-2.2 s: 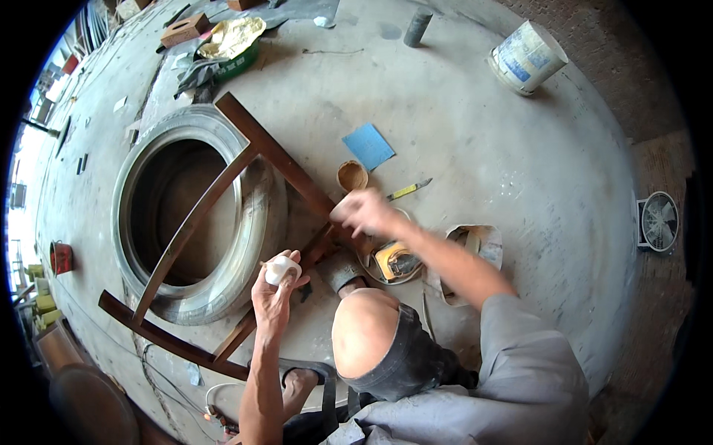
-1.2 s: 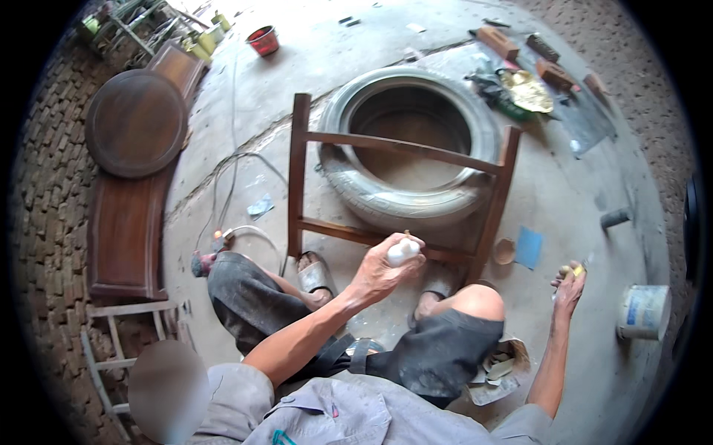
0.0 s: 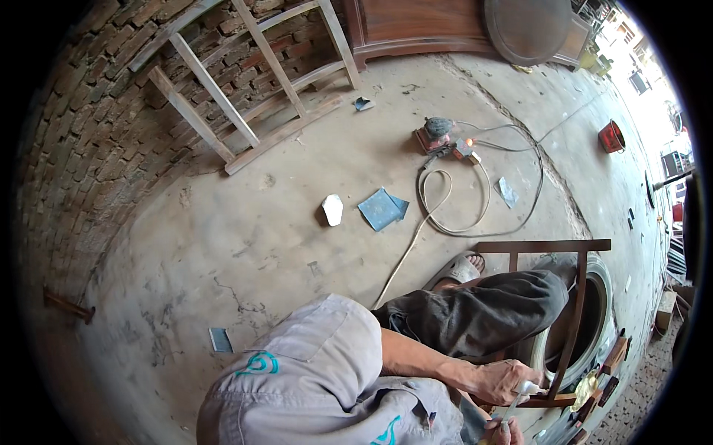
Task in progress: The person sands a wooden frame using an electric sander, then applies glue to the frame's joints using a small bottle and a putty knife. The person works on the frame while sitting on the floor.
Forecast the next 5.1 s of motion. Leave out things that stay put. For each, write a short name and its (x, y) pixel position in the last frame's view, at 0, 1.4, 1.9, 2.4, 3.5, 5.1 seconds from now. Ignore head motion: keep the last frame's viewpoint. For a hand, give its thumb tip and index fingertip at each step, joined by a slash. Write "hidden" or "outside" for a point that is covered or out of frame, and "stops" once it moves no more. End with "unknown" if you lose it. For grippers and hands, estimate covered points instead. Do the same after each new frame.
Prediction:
small white glue bottle: (528, 388) (464, 396) (477, 393) (501, 407) (446, 431) (450, 428)
yellow-handled knife: (507, 421) (454, 439) (442, 413) (494, 415) (442, 433) hidden
left hand: (524, 400)/(531, 389) (440, 401)/(449, 398) (441, 397)/(469, 387) (451, 407)/(487, 388) (482, 292)/(492, 287) (458, 334)/(462, 329)
right hand: (500, 426)/(490, 422) (472, 431)/(465, 430) (451, 413)/(436, 419) (476, 410)/(489, 399) (446, 421)/(440, 428) (448, 395)/(448, 398)

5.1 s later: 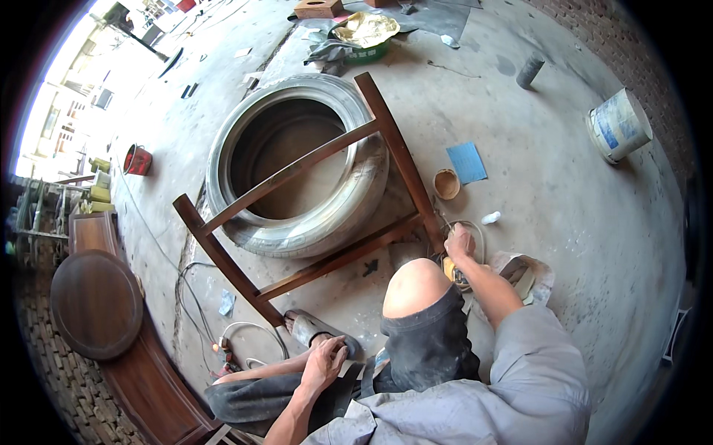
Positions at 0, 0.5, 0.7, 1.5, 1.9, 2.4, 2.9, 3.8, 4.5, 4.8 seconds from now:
yellow-handled knife: hidden (509, 185) (471, 192) (344, 321) (357, 317) (349, 320) (334, 340) (343, 342) (351, 343) (353, 342)
folded grey and blue sandpaper: hidden (450, 181) (376, 256) (322, 349) (325, 349) (336, 344) (321, 335) (336, 332) stops
left hand: (345, 350)/(343, 339) (333, 319)/(332, 302) (301, 298)/(324, 269) (312, 355)/(320, 344) (321, 363)/(325, 345) (322, 338)/(330, 334) (321, 345)/(335, 336) (312, 337)/(320, 331) (318, 336)/(331, 331) (322, 337)/(332, 333)
right hand: (450, 237)/(454, 233) (480, 181)/(482, 185) (417, 218)/(421, 219) (338, 340)/(319, 326) (342, 329)/(344, 324) (347, 324)/(347, 314) (339, 342)/(332, 338) (358, 344)/(350, 335) (361, 336)/(353, 328) (364, 335)/(356, 328)

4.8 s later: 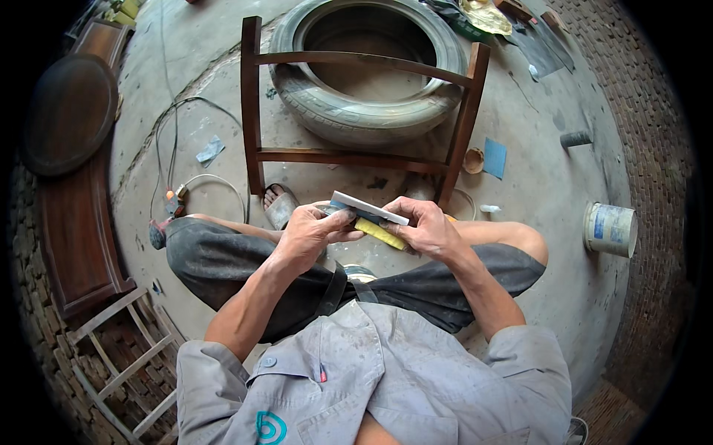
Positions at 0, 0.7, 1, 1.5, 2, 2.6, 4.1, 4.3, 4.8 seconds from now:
yellow-handled knife: (373, 230) (375, 237) (383, 235) hidden hidden hidden (381, 212) (399, 207) (432, 198)
folded grey and blue sandpaper: (367, 211) (371, 227) (369, 233) (365, 225) (363, 229) (356, 242) (353, 196) (369, 181) (416, 126)
left hand: (348, 210)/(354, 212) (347, 222)/(353, 227) (348, 223)/(357, 223) (340, 221)/(351, 222) (344, 227)/(354, 223) (345, 248)/(353, 240) (349, 204)/(353, 198) (370, 202)/(375, 202) (414, 121)/(421, 135)
right hand: (388, 229)/(381, 219) (390, 244)/(377, 230) (396, 245)/(380, 232) (396, 239)/(375, 225) (391, 245)/(369, 225) (389, 246)/(376, 235) (373, 230)/(374, 217) (377, 211)/(371, 179) (436, 152)/(426, 108)

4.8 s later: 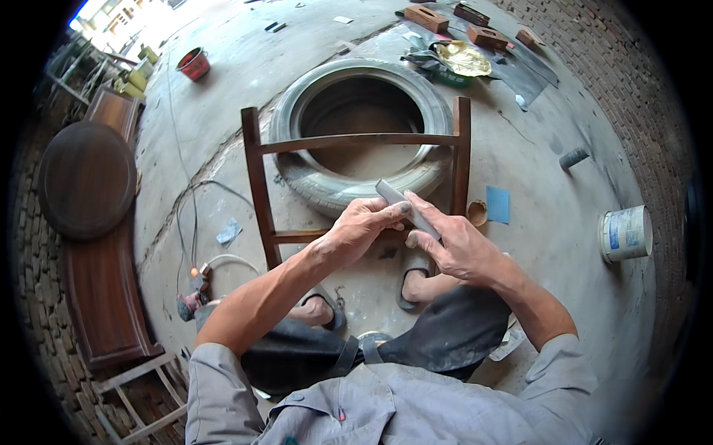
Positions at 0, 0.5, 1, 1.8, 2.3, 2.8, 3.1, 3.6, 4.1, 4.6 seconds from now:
yellow-handled knife: (436, 265) (460, 252) (459, 250) (457, 245) (458, 238) (458, 227) (459, 226) (462, 227) (464, 237) (459, 228)
folded grey and blue sandpaper: (404, 208) (465, 234) (458, 243) (459, 231) (458, 222) (461, 217) (460, 212) (462, 213) (467, 228) (460, 212)
brown wooden frame: (356, 139) (373, 142) (394, 165) (410, 180) (413, 182) (408, 184) (403, 183) (408, 179) (405, 193) (402, 179)
left hand: (402, 204)/(412, 214) (347, 155)/(342, 134) (335, 172)/(343, 149) (337, 202)/(340, 177) (314, 208)/(322, 164) (301, 213)/(318, 160) (296, 206)/(302, 163) (338, 210)/(330, 164) (301, 206)/(309, 160) (290, 209)/(304, 164)
right hand: (424, 230)/(410, 191) (467, 252)/(468, 232) (463, 260)/(463, 244) (462, 246)/(462, 233) (462, 237)/(461, 229) (464, 227)/(464, 222) (467, 225)/(470, 225) (466, 223)/(468, 224) (469, 230)/(472, 231) (465, 226)/(467, 226)

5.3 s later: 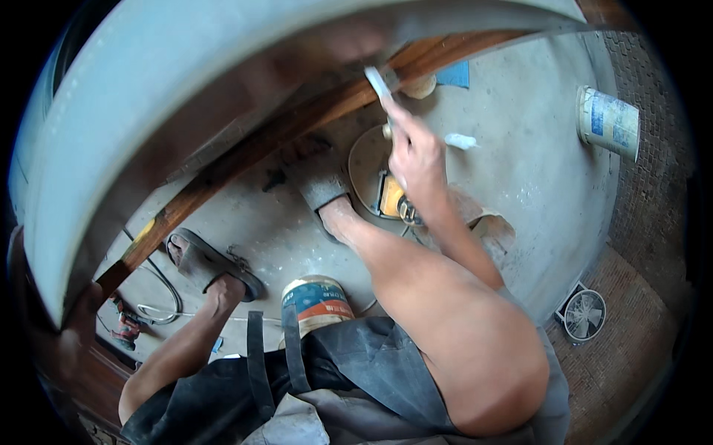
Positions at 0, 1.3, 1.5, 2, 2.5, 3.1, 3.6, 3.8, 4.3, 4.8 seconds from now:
yellow-handled knife: (388, 130) (395, 144) (395, 129) (395, 161) (399, 147) (478, 201) (574, 291) (535, 246) (531, 208) (536, 193)
folded grey and blue sandpaper: (379, 87) (388, 101) (388, 87) (386, 117) (394, 103) (406, 127) (607, 224) (563, 177) (558, 125) (568, 99)
brown wooden frame: (234, 50) (256, 68) (256, 55) (264, 59) (265, 64) (251, 119) (171, 280) (198, 298) (194, 263) (200, 259)
left hand: (77, 293)/(30, 231) (77, 299)/(26, 229) (80, 295)/(27, 226) (77, 296)/(28, 226) (70, 302)/(23, 234) (122, 292)/(77, 234) (198, 321)/(143, 274) (362, 279)/(298, 202) (340, 247)/(268, 202) (332, 236)/(259, 195)
right hand: (398, 131)/(389, 102) (399, 132)/(390, 102) (396, 129)/(388, 101) (404, 158)/(395, 124) (401, 135)/(394, 106) (416, 167)/(410, 138) (578, 283)/(608, 249) (544, 241)/(562, 197) (545, 209)/(557, 158) (552, 187)/(571, 131)

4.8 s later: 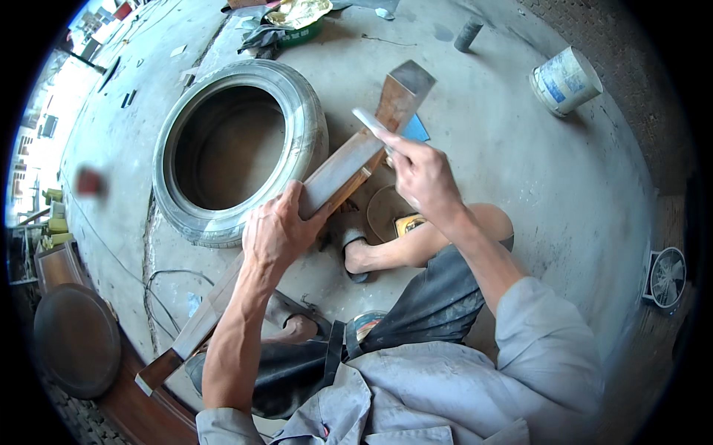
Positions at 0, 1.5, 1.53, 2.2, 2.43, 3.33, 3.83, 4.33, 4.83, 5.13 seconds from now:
yellow-handled knife: (390, 160) (393, 164) (388, 160) (389, 162) (387, 156) (389, 157) (408, 178) (397, 174) (387, 156) (402, 174)
folded grey and blue sandpaper: (370, 122) (373, 127) (368, 122) (368, 124) (366, 119) (368, 120) (385, 137) (378, 135) (365, 119) (382, 134)
right hand: (398, 153)/(381, 130) (397, 161)/(383, 134) (391, 154)/(377, 127) (397, 161)/(381, 135) (389, 149)/(376, 125) (396, 152)/(381, 130) (414, 171)/(399, 143) (405, 168)/(387, 142) (392, 150)/(374, 123) (409, 172)/(394, 143)

